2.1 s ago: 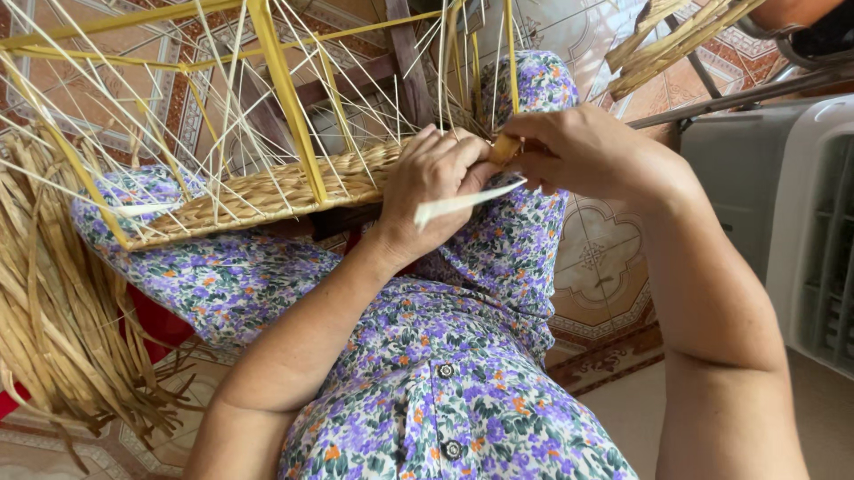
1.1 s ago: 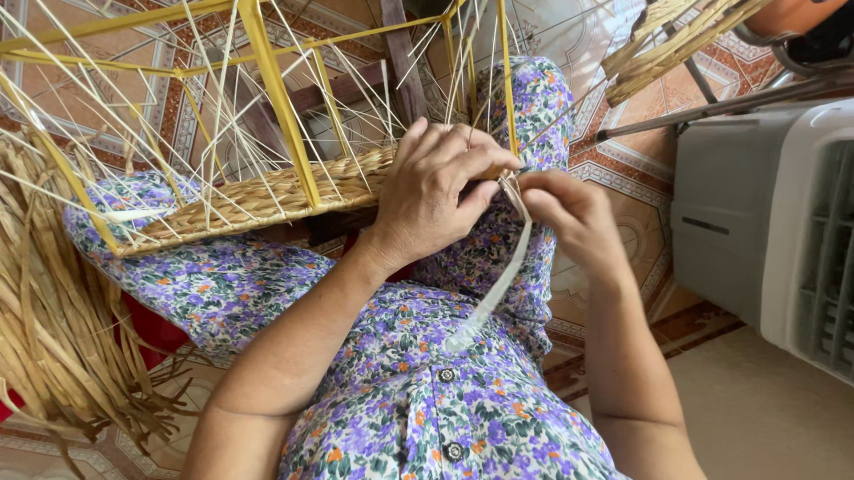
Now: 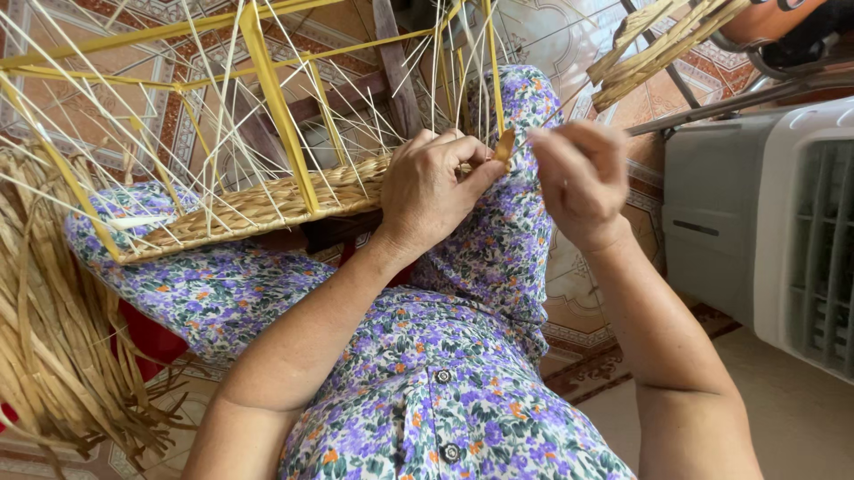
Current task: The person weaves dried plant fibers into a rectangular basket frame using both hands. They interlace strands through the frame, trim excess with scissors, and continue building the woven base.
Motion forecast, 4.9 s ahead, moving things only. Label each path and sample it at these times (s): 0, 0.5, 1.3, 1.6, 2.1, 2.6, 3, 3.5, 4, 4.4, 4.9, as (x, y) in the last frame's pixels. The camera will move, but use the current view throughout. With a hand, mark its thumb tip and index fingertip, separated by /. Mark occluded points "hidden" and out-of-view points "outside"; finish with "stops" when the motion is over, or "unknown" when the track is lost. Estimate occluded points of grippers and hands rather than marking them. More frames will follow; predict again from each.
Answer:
single dried fiber strand: (504, 147) (495, 159) (504, 144) (495, 121) (489, 115) (491, 118) (487, 118) (487, 110) (495, 165) (512, 181) (513, 179)
left hand: (505, 170)/(482, 168) (495, 183)/(481, 164) (495, 177)/(477, 157) (496, 179)/(476, 155) (494, 179)/(481, 161) (497, 175)/(475, 154) (495, 177)/(475, 156) (501, 176)/(481, 164) (491, 168)/(473, 171) (492, 166)/(478, 167) (484, 159)/(479, 159)
right hand: (538, 149)/(528, 136) (510, 153)/(506, 141) (501, 166)/(496, 157) (503, 147)/(503, 137) (509, 165)/(506, 154) (503, 164)/(495, 157) (509, 161)/(493, 156) (506, 160)/(499, 155) (508, 184)/(503, 183) (542, 181)/(531, 190) (535, 180)/(530, 193)

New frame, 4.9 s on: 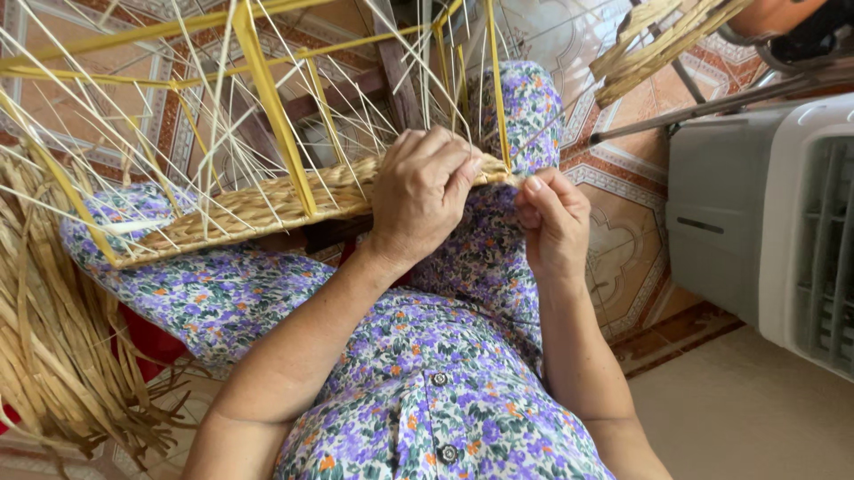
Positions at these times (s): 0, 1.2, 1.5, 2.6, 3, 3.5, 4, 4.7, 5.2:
yellow wire basket frame with woven base: (290, 129) (288, 130) (285, 133) (285, 126) (266, 106) (255, 78) (253, 81) (251, 90) (253, 96)
single dried fiber strand: (512, 179) (438, 114) (447, 151) hidden hidden hidden hidden hidden hidden
left hand: (484, 159)/(479, 159) (495, 184)/(490, 166) (495, 183)/(491, 165) (412, 198)/(399, 168) (401, 134)/(375, 116) (407, 75)/(376, 56) (405, 76)/(380, 64) (288, 141)/(259, 107) (276, 120)/(252, 105)
right hand: (534, 180)/(529, 193) (517, 150)/(513, 132) (511, 157)/(512, 128) (494, 162)/(513, 140) (483, 108)/(491, 67) (471, 42)/(480, 22) (454, 51)/(468, 46) (332, 126)/(342, 67) (320, 114)/(342, 86)

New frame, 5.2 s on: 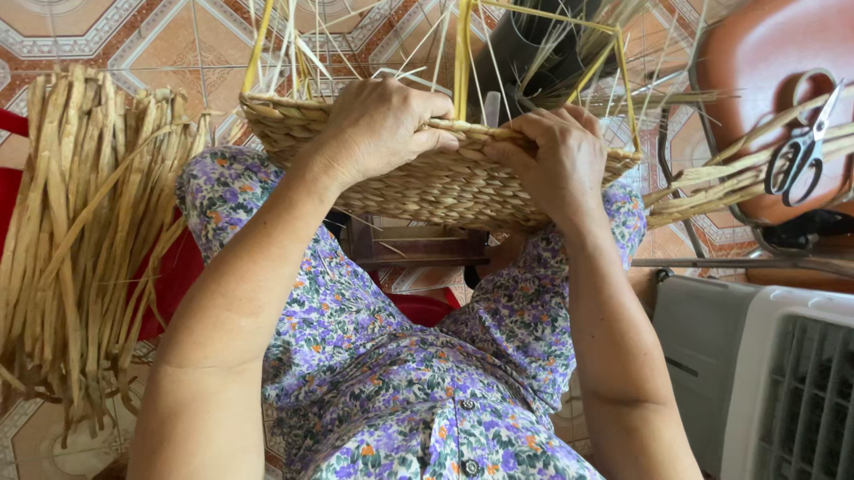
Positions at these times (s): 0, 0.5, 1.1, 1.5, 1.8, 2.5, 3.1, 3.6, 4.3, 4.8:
yellow wire basket frame with woven base: (447, 120) (455, 126) (460, 141) (457, 153) (461, 152) (467, 156) (464, 151) (457, 160) (441, 162) (450, 152)
black-handled scissors: (805, 151) (805, 151) (805, 151) (805, 151) (805, 151) (805, 151) (805, 151) (805, 151) (803, 107) (831, 127)
left hand: (458, 141)/(443, 125) (376, 150)/(357, 117) (386, 221)/(373, 204) (383, 199)/(377, 200) (359, 167)/(365, 173) (181, 84)/(186, 73) (295, 188)/(310, 169) (285, 198)/(316, 191) (282, 196)/(313, 186) (283, 189)/(316, 181)
right hand: (487, 149)/(508, 136) (482, 163)/(511, 142) (486, 220)/(504, 204) (491, 214)/(497, 212) (507, 203)/(508, 210) (728, 213)/(693, 219) (637, 191)/(636, 172) (644, 191)/(618, 178) (784, 129)/(818, 113) (808, 137)/(847, 126)

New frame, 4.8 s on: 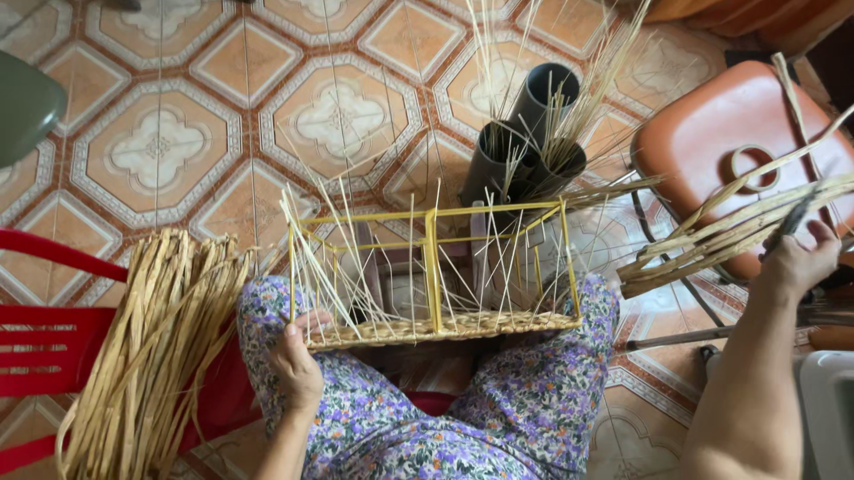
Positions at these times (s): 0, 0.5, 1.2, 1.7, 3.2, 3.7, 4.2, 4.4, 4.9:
black-handled scissors: (793, 221) (648, 358) (569, 416) (486, 411) (529, 345) (477, 383) (443, 339) stops
left hand: (287, 328)/(319, 314) (286, 333)/(292, 316) (472, 362)/(472, 338) (447, 295)/(432, 294) (447, 227)/(444, 197) (442, 404)/(436, 399) (317, 395)/(317, 390) (238, 403)/(238, 398) (210, 401)/(148, 389)
right hand: (778, 229)/(814, 216) (629, 353)/(655, 342) (550, 402)/(583, 377) (472, 392)/(494, 346) (504, 357)/(511, 315) (488, 385)/(489, 360) (461, 341)/(468, 316) (462, 341)/(466, 312) (466, 348)/(471, 325)

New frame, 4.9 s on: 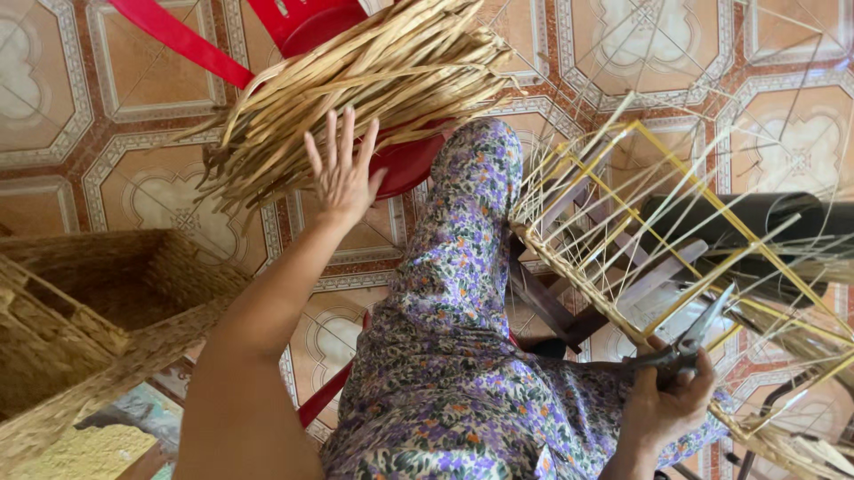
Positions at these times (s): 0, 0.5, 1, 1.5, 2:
black-handled scissors: (687, 344) (690, 354) (666, 336) (643, 325) (608, 346)
large bundle of dried fibers: (354, 93) (366, 99) (386, 94) stops
left hand: (385, 168)/(368, 115) (387, 131)/(349, 64) (472, 134)/(472, 82) (511, 167)/(506, 160) (515, 187)/(515, 186)
right hand: (653, 357)/(689, 350) (656, 367)/(698, 357) (643, 369)/(684, 352) (633, 364)/(659, 334) (601, 371)/(616, 346)

